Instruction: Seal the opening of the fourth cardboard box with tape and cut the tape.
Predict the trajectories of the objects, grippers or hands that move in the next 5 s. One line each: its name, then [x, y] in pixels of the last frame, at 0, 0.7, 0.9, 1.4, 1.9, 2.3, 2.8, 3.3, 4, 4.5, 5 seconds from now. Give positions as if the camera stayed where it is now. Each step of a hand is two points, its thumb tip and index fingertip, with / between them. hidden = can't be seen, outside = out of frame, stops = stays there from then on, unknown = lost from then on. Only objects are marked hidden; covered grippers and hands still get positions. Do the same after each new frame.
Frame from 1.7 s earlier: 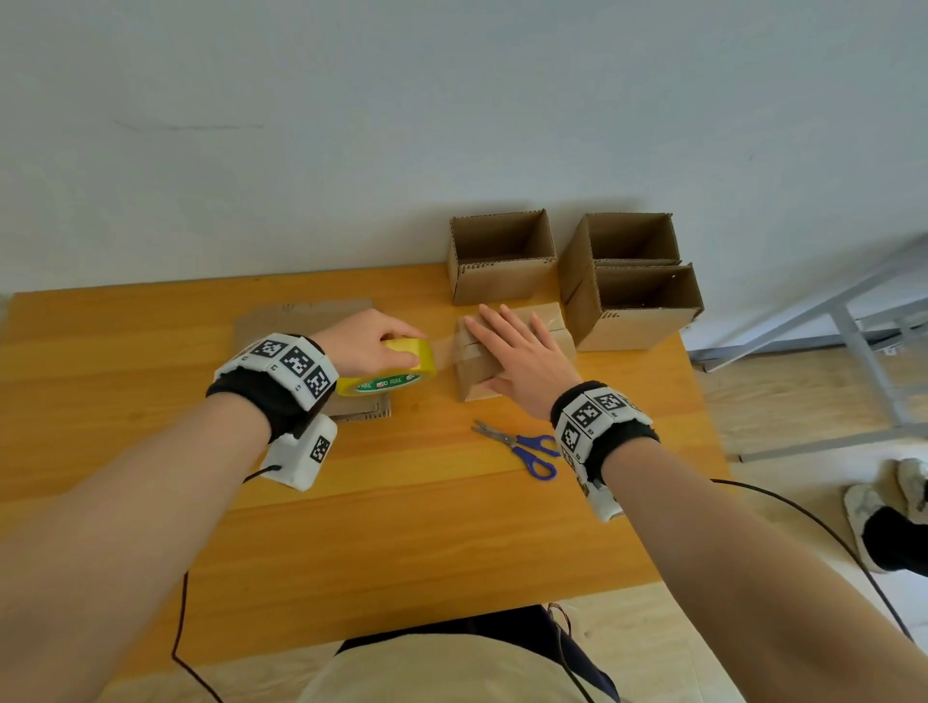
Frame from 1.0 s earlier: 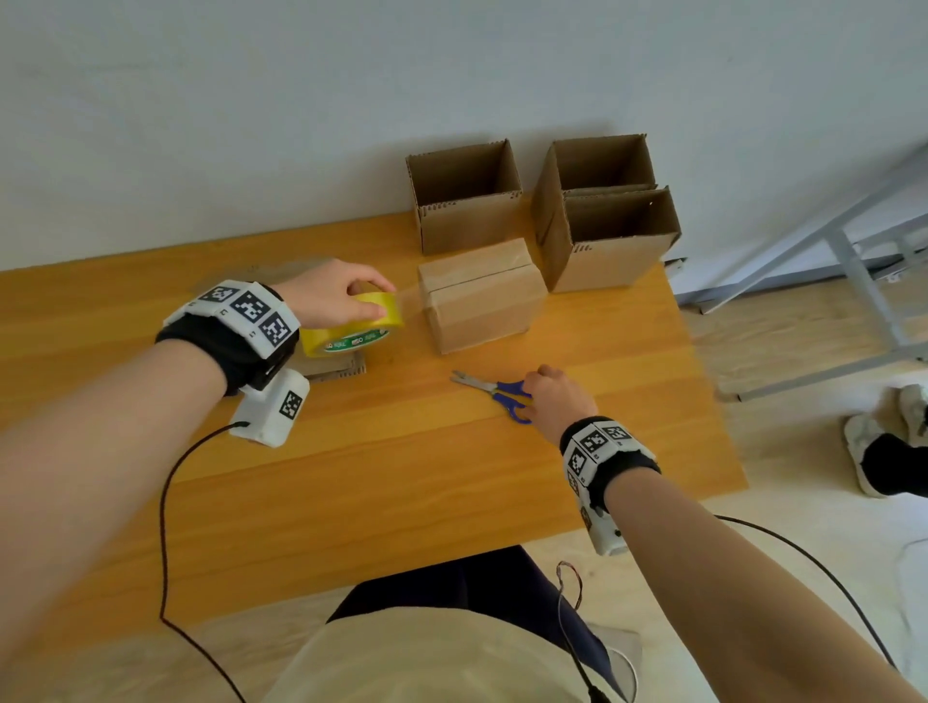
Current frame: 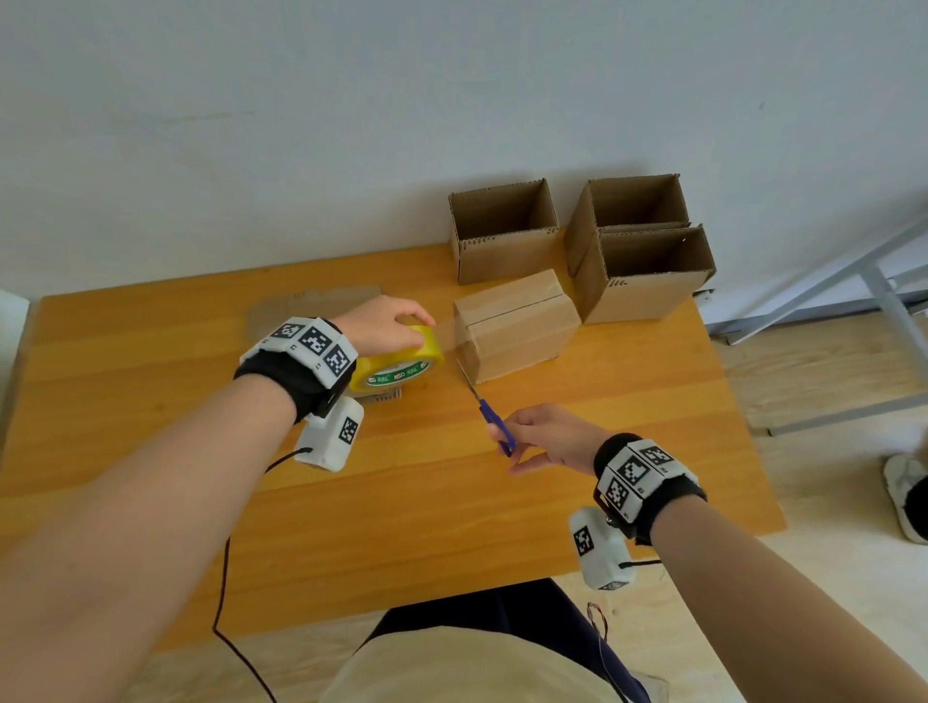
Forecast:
yellow tape roll: [396, 362] [396, 356] [394, 353] [402, 358] [422, 323] [387, 334] [392, 367] [433, 407] [430, 422] [445, 425] [445, 425]
blue-handled scissors: [486, 407] [473, 369] [475, 369] [479, 369] [480, 370] [482, 370] [484, 372] [487, 376] [490, 392] [490, 389] [490, 414]
left hand: [425, 340]/[441, 324] [435, 337]/[443, 318] [435, 336]/[444, 321] [441, 340]/[445, 326] [428, 336]/[442, 321] [415, 312]/[425, 302] [411, 323]/[418, 328] [447, 403]/[445, 370] [456, 455]/[448, 438] [424, 347]/[463, 314] [426, 329]/[463, 313]
right hand: [485, 430]/[491, 443] [470, 382]/[475, 409] [474, 384]/[476, 408] [478, 386]/[482, 405] [485, 390]/[488, 403] [484, 395]/[488, 406] [490, 397]/[492, 406] [490, 400]/[493, 409] [482, 414]/[496, 416] [485, 419]/[504, 417] [497, 430]/[524, 433]

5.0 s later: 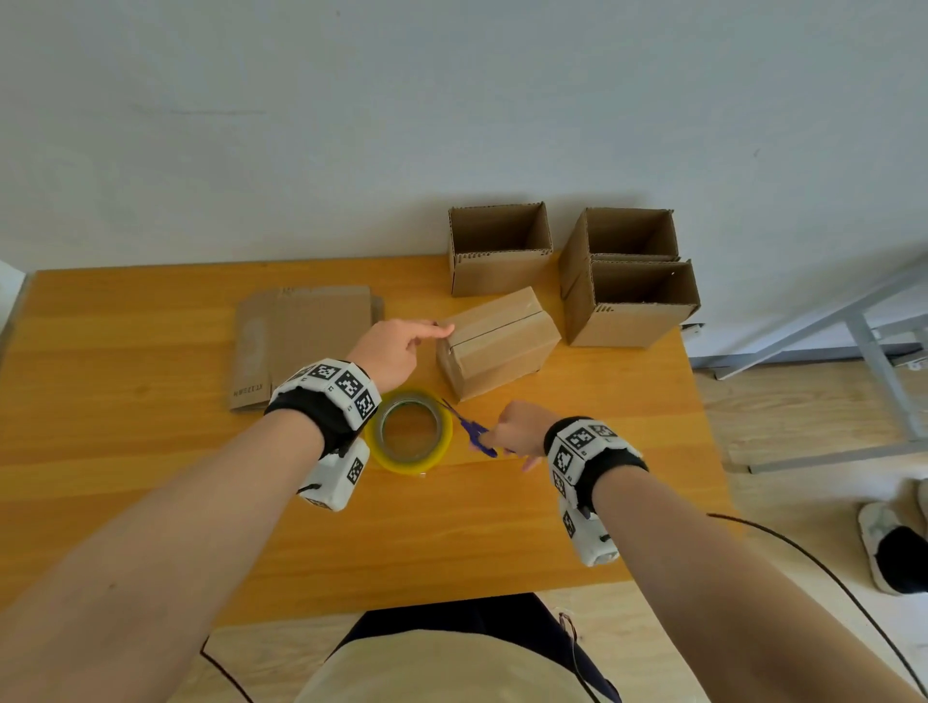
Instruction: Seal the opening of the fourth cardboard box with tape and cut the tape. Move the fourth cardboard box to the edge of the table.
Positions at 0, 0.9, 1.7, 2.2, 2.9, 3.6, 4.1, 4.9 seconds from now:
blue-handled scissors: [468, 426] [491, 438] stops
small cardboard box: [499, 342] [494, 335] [486, 332] [487, 332] [480, 376] [592, 383] [639, 362] [652, 358]
left hand: [413, 337]/[451, 324] [465, 352]/[470, 298] [472, 337]/[465, 294] [472, 324]/[433, 290] [440, 275]/[434, 313] [560, 327]/[565, 334] [604, 366]/[602, 328] [474, 319]/[468, 317]
right hand: [473, 442]/[499, 448] [516, 446]/[518, 439] [492, 329]/[503, 294] [509, 313]/[544, 294] [532, 329]/[535, 356] [674, 368]/[655, 368] [712, 376]/[707, 358] [600, 311]/[600, 292]

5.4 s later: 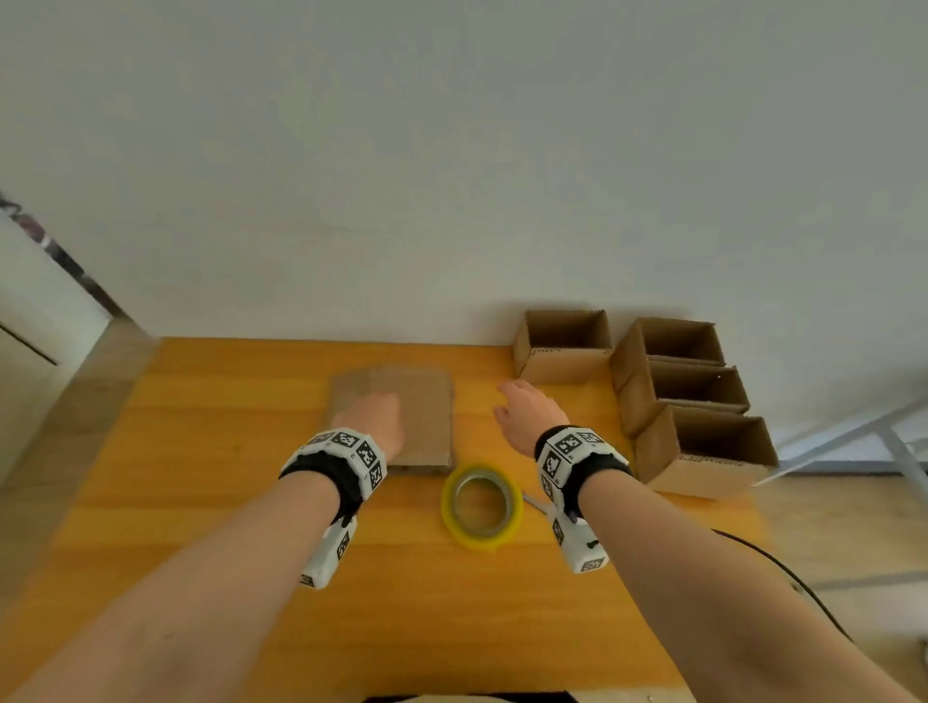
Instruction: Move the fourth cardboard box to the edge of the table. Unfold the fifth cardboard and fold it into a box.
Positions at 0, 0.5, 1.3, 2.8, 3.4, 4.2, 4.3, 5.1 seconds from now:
foldable cardboard box: [397, 415] [385, 415] [395, 405] [544, 406] [546, 411] stops
left hand: [390, 416]/[391, 424] [333, 437]/[328, 420] [358, 426]/[329, 408] [491, 419]/[498, 379] [497, 392]/[502, 380] [507, 410]/[502, 372] [504, 412]/[514, 375] [528, 409]/[529, 399]
right hand: [497, 402]/[499, 385] [426, 422]/[434, 410] [429, 416]/[470, 369] [570, 432]/[589, 410] [599, 422]/[583, 421] [569, 424]/[587, 387] [574, 427]/[586, 384] [566, 420]/[564, 396]

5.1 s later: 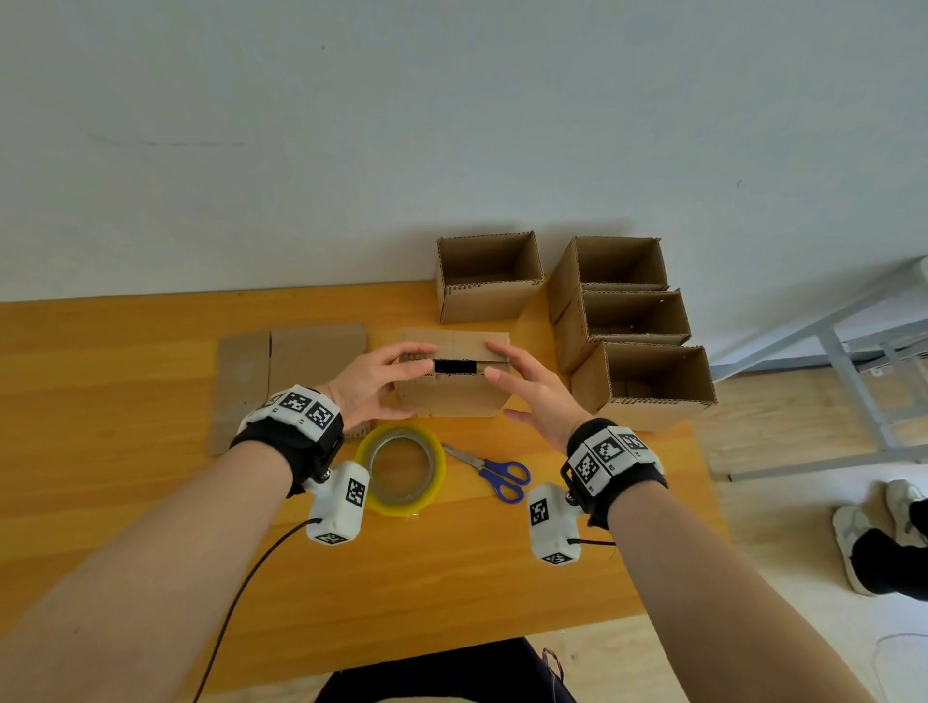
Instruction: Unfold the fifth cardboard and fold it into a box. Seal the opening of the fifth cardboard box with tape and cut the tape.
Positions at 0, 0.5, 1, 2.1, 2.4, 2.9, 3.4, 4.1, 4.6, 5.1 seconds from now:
yellow tape roll: [400, 467] [400, 467] [406, 467] [349, 393] [365, 339] [420, 344] [427, 345] [428, 321] [419, 317] [421, 317]
left hand: [436, 367]/[442, 351] [432, 364]/[439, 348] [422, 485]/[399, 473] [340, 392]/[350, 376] [378, 327]/[390, 318] [451, 324]/[429, 339] [464, 320]/[452, 322] [434, 344]/[428, 274] [399, 320]/[388, 317] [387, 313]/[383, 315]
right hand: [486, 372]/[485, 343] [480, 366]/[458, 343] [462, 392]/[458, 347] [467, 392]/[455, 351] [464, 391]/[454, 352] [478, 341]/[454, 321] [473, 338]/[465, 338] [474, 337]/[480, 342] [478, 348]/[488, 350] [485, 352]/[495, 350]

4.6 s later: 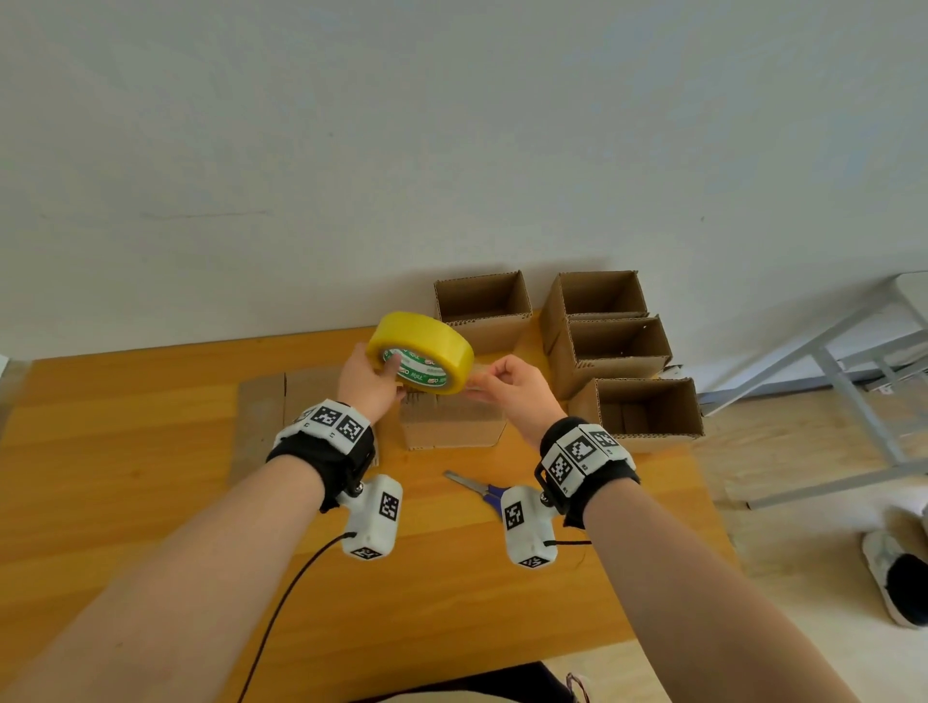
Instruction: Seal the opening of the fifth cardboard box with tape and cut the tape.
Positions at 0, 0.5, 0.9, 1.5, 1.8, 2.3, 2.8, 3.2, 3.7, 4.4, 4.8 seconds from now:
yellow tape roll: [420, 352] [422, 352] [425, 354] [426, 353] [422, 354] [424, 359] [429, 361] [427, 362] [431, 360] [394, 357] [358, 369]
left hand: [402, 354]/[392, 352] [390, 348]/[387, 350] [400, 358]/[395, 365] [400, 360]/[397, 358] [394, 357]/[389, 351] [404, 365]/[400, 362] [405, 364]/[399, 364] [406, 366]/[402, 367] [426, 368]/[405, 364] [364, 358]/[360, 338] [329, 372]/[320, 347]
right hand: [474, 376]/[482, 377] [480, 379]/[490, 377] [491, 377]/[500, 373] [505, 375]/[504, 374] [523, 378]/[519, 377] [511, 394]/[510, 392] [504, 389]/[501, 395] [502, 394]/[518, 400] [469, 431]/[492, 356] [457, 426]/[478, 360] [458, 431]/[479, 359]

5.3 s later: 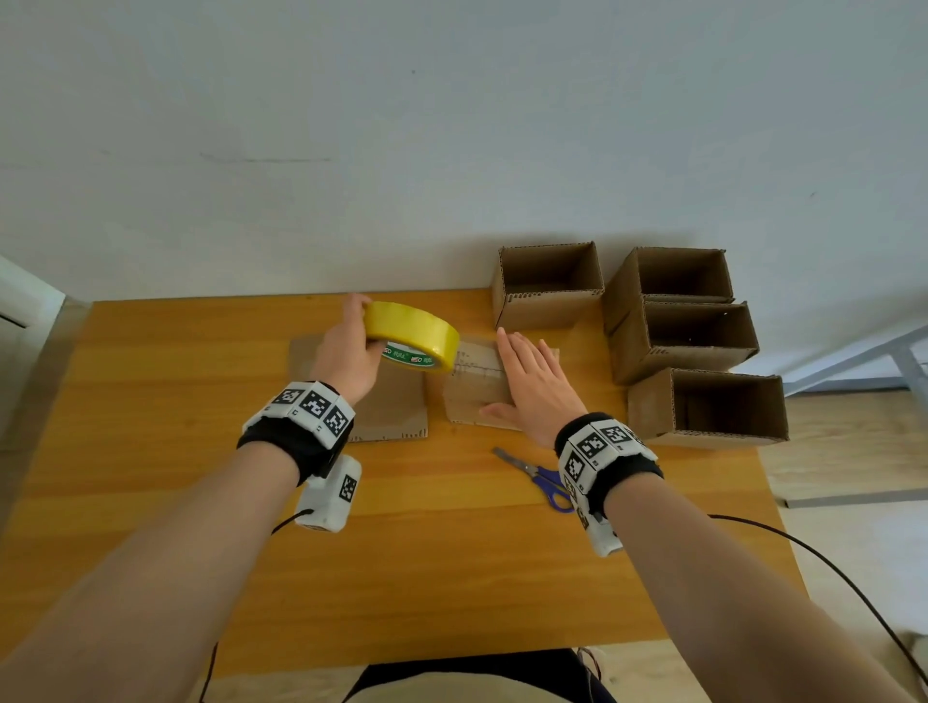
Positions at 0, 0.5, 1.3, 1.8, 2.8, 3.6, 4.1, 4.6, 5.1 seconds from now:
yellow tape roll: [410, 335] [397, 335] [408, 365] [412, 375] [409, 396] [400, 418] stops
blue-handled scissors: [539, 475] [539, 475] [539, 475] [539, 475] [539, 476] [514, 486] [488, 450] [479, 435] [480, 433]
foldable cardboard box: [499, 384] [504, 380] [515, 376] [522, 377] stops
left hand: [379, 338]/[372, 307] [372, 339]/[363, 307] [382, 366]/[389, 333] [422, 365]/[407, 356] [452, 378]/[448, 367] [445, 397]/[453, 374] [447, 407]/[450, 383] stops
right hand: [480, 405]/[499, 328] [486, 401]/[505, 328] [500, 401]/[509, 331] [514, 398]/[517, 333] [563, 489]/[565, 476] [533, 509]/[535, 506] [488, 465]/[486, 484] [481, 444]/[481, 466] [484, 447]/[483, 465]

